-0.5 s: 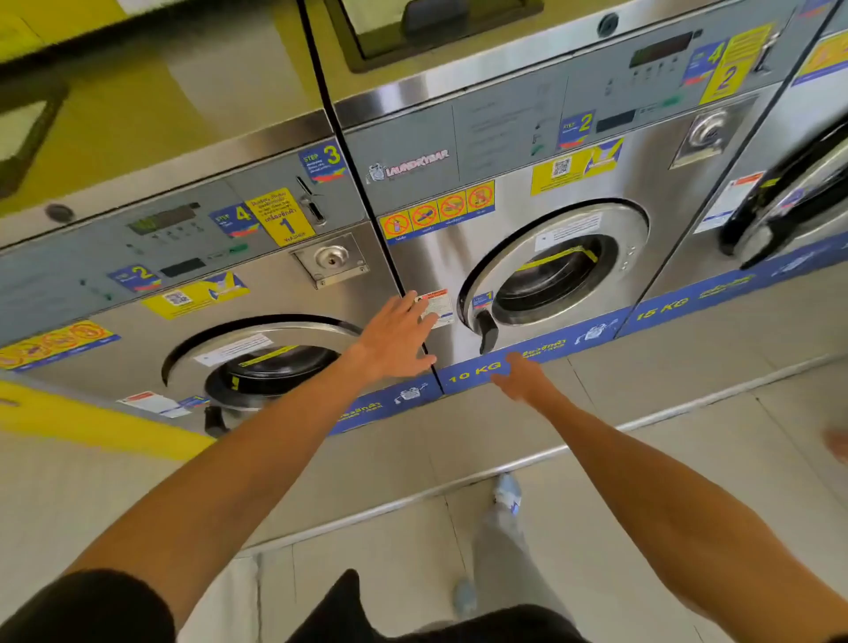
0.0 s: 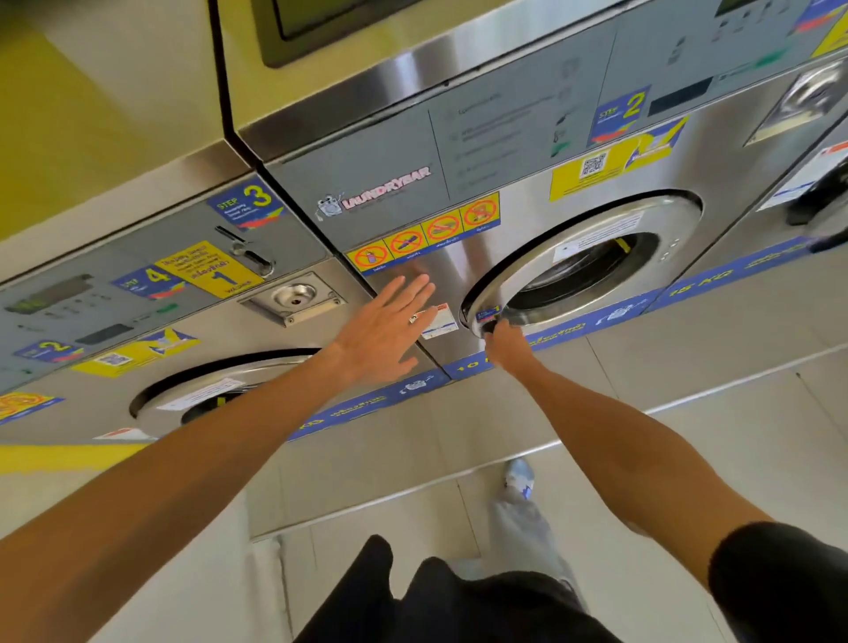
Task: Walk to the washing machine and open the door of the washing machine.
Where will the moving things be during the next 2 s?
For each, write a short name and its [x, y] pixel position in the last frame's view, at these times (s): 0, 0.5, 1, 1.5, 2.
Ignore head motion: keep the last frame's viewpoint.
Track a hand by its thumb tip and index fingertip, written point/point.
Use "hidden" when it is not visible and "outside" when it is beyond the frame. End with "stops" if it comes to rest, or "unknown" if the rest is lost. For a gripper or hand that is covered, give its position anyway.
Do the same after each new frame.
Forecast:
round steel washing machine door with glass window: [583, 265] [583, 277] [597, 315] [655, 340] [684, 354]
left hand: [417, 359]/[431, 300] [394, 320]/[425, 292] [386, 330]/[415, 290] [419, 351]/[421, 293] [475, 390]/[441, 323]
right hand: [491, 335]/[501, 333] [503, 354]/[505, 350] [567, 422]/[568, 408] [634, 467]/[648, 434] [682, 480]/[687, 442]

